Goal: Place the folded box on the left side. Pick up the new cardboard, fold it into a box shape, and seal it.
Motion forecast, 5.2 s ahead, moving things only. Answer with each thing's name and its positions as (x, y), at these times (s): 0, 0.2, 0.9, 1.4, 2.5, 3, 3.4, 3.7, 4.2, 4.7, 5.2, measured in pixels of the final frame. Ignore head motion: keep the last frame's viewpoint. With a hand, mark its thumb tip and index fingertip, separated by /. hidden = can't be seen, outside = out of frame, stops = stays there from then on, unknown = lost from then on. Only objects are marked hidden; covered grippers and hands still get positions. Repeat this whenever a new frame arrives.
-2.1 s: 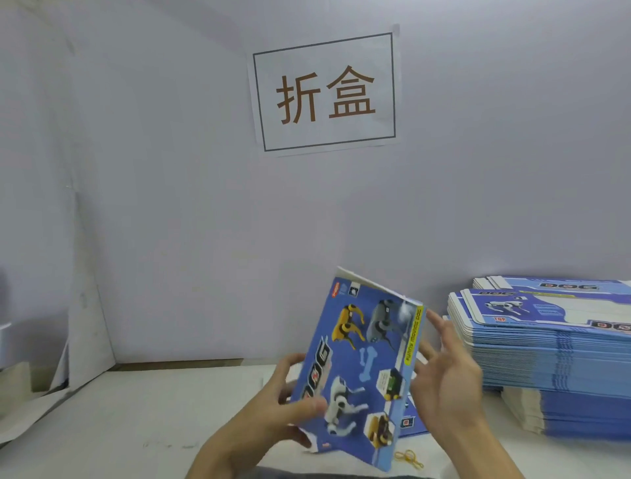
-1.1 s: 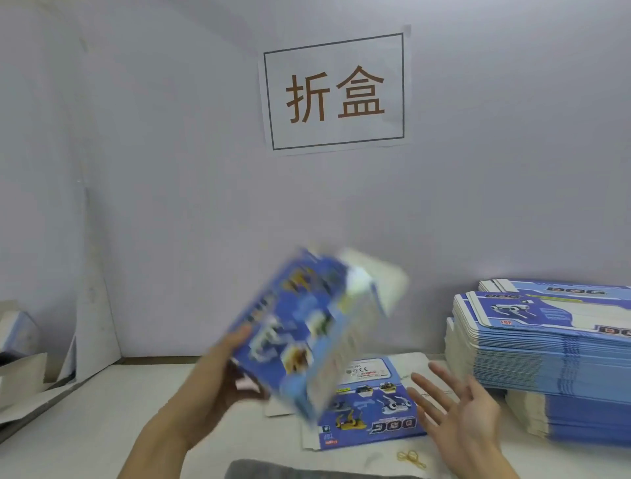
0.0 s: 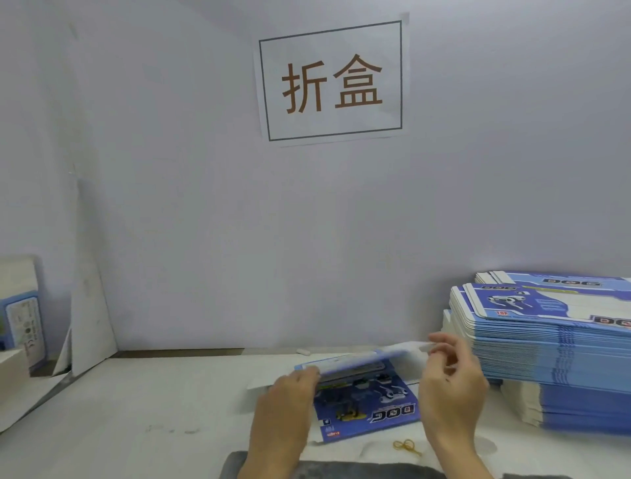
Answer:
blue DOG toy box: (357, 360) (331, 320) (356, 302) (350, 327) (362, 337) (372, 360) (365, 362) (360, 352) (368, 356) (373, 354) (376, 359)
left hand: (312, 377)/(321, 358) (295, 378)/(288, 354) (297, 301)/(269, 280) (342, 313)/(308, 282) (330, 273)/(295, 218) (305, 261)/(322, 291) (306, 281)/(304, 249) (307, 275)/(308, 276) (313, 295)/(315, 274) (299, 284)/(314, 277) (323, 282)/(333, 276)
right hand: (436, 350)/(423, 339) (405, 345)/(389, 343) (389, 321)/(385, 299) (381, 311)/(392, 273) (364, 293)/(405, 211) (387, 251)/(373, 278) (394, 280)/(378, 254) (412, 258)/(380, 271) (388, 290)/(383, 272) (387, 284)/(376, 281) (391, 299)/(384, 289)

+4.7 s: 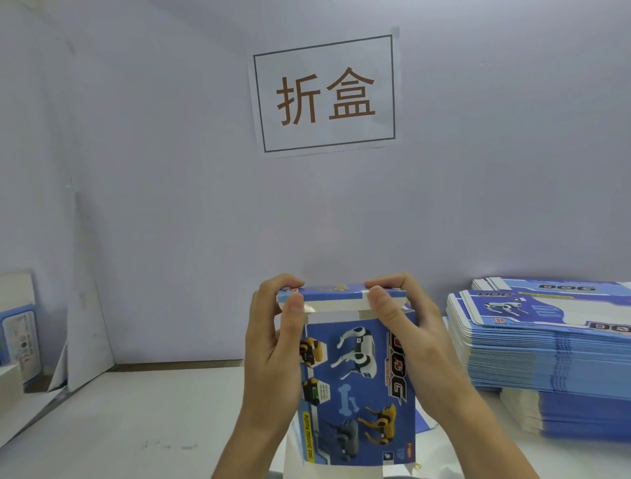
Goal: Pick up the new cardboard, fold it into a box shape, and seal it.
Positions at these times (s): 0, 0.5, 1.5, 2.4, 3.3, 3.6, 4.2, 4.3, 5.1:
blue DOG toy box: (353, 377) (359, 381) (342, 386) (348, 294) (350, 412) (351, 417) (347, 410) (349, 409) (369, 384)
left hand: (293, 297)/(308, 290) (316, 295)/(327, 288) (324, 325)/(337, 309) (344, 347)/(323, 327) (341, 350)/(325, 336) (316, 332)/(325, 338) (318, 326)/(314, 335) (315, 341)/(314, 331) (342, 436)/(324, 374)
right hand: (379, 296)/(369, 292) (384, 310)/(378, 300) (365, 317)/(371, 315) (372, 306)/(370, 298) (366, 338)/(363, 322) (371, 328)/(365, 333) (362, 329)/(361, 335) (367, 333)/(362, 327) (393, 331)/(407, 308)

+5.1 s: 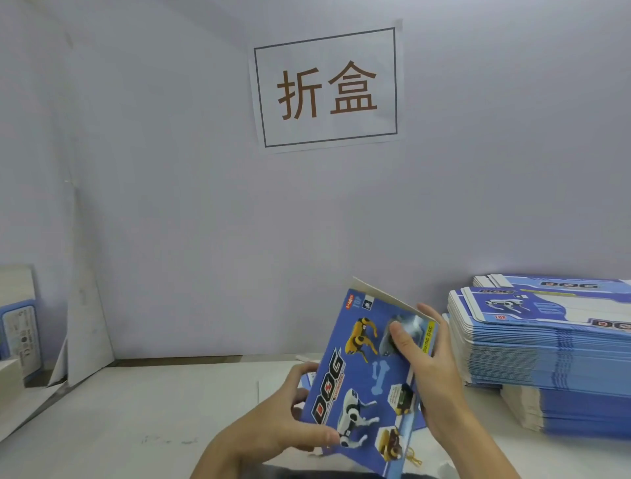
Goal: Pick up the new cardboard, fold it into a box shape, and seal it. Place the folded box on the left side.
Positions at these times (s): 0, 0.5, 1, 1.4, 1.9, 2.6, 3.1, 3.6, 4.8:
blue DOG toy box: (370, 380) (357, 374) (115, 206) (35, 325) stops
blue DOG toy box: (419, 417) (419, 417) (419, 417) (419, 417) (351, 403) (363, 371) (361, 338) (342, 321) (332, 319)
left hand: (342, 432)/(324, 370) (320, 407)/(322, 380) (198, 313)/(205, 311) (350, 431)/(344, 388) (340, 427)/(344, 409) (346, 374)/(353, 374) (286, 312)/(270, 297) (365, 321)/(323, 280) (321, 310)/(281, 246)
right hand: (394, 327)/(408, 305) (466, 329)/(438, 326) (425, 370)/(411, 369) (418, 385)/(405, 375) (411, 377)/(397, 368) (380, 330)/(375, 345) (404, 327)/(395, 301) (356, 304)/(373, 268) (344, 317)/(339, 317)

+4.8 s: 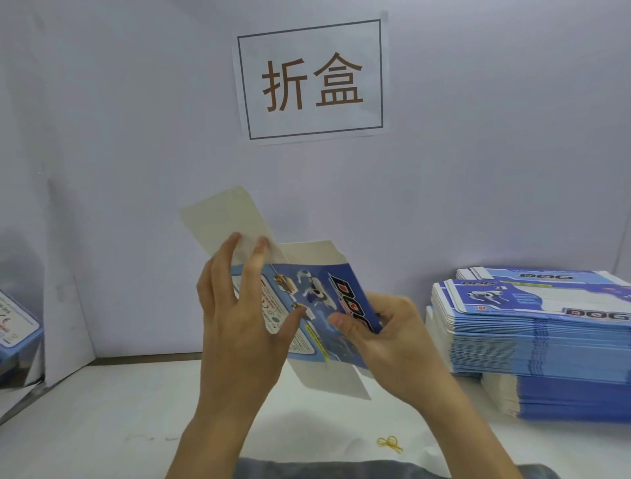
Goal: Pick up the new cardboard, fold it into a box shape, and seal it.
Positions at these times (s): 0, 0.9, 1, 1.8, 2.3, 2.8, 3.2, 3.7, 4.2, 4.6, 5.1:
blue DOG toy box: (306, 308) (355, 359) (359, 359) (332, 363) (323, 347) (334, 354) (334, 355) (344, 355) (343, 355) (338, 365) (342, 371)
left hand: (304, 303)/(264, 239) (322, 357)/(332, 341) (329, 363)/(336, 342) (350, 377)/(318, 316) (320, 330)/(266, 283) (339, 323)/(258, 238) (326, 304)/(313, 278) (317, 294)/(283, 239) (305, 284)/(296, 264) (298, 282)/(302, 264) (275, 268)/(290, 286)
right hand: (327, 310)/(322, 309) (355, 309)/(342, 302) (370, 308)/(376, 326) (353, 302)/(354, 315) (318, 354)/(351, 231) (332, 316)/(376, 233) (346, 302)/(388, 235) (356, 289)/(380, 234) (356, 289)/(375, 224) (359, 282)/(356, 260) (387, 247)/(346, 282)

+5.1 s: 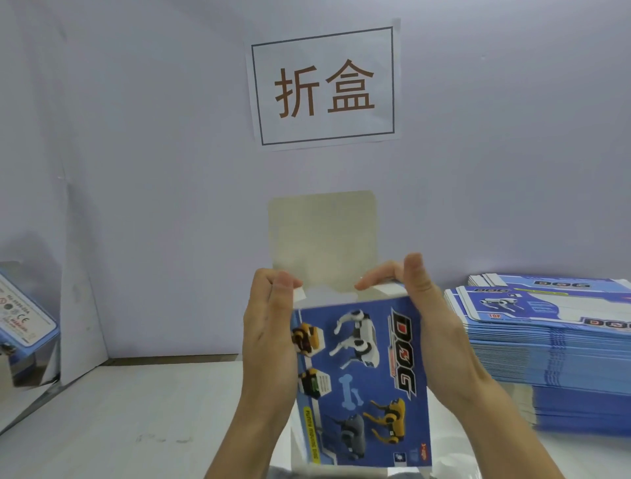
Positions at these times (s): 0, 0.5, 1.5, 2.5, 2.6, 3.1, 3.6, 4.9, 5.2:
blue DOG toy box: (357, 377) (350, 383) (347, 380) (338, 382) (336, 382) (339, 391) (350, 389) (350, 385) (346, 382)
left hand: (290, 273)/(304, 292) (289, 291)/(297, 257) (323, 312)/(311, 278) (314, 299)/(317, 294) (307, 303)/(313, 298) (311, 300)/(316, 297) (324, 332)/(326, 305) (335, 325)/(342, 314) (329, 318)/(334, 309)
right hand: (403, 254)/(360, 288) (380, 288)/(369, 262) (376, 308)/(370, 291) (370, 294)/(364, 295) (366, 298)/(360, 294) (362, 305)/(362, 307) (378, 315)/(378, 314) (363, 320)/(360, 317) (360, 307)/(354, 297)

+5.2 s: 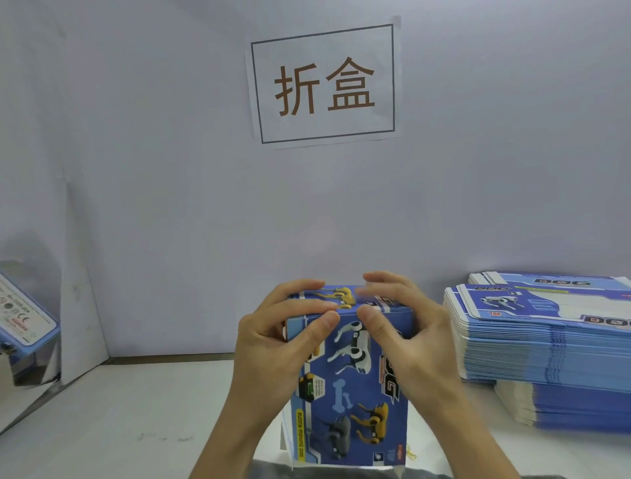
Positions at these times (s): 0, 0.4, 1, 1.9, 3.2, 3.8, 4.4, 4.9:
blue DOG toy box: (347, 380) (328, 352) (352, 279) (348, 401) (342, 401) (342, 400) (355, 363) (186, 205)
left hand: (330, 316)/(336, 307) (283, 290)/(283, 273) (300, 305)/(285, 306) (323, 325)/(320, 339) (302, 333)/(304, 319) (296, 329)/(302, 319) (312, 392)/(311, 356) (162, 277)/(204, 265)
right hand: (361, 305)/(355, 295) (365, 299)/(377, 260) (388, 289)/(437, 274) (380, 297)/(353, 322) (365, 331)/(362, 321) (361, 323)/(361, 318) (440, 321)/(426, 308) (416, 366)/(402, 358)

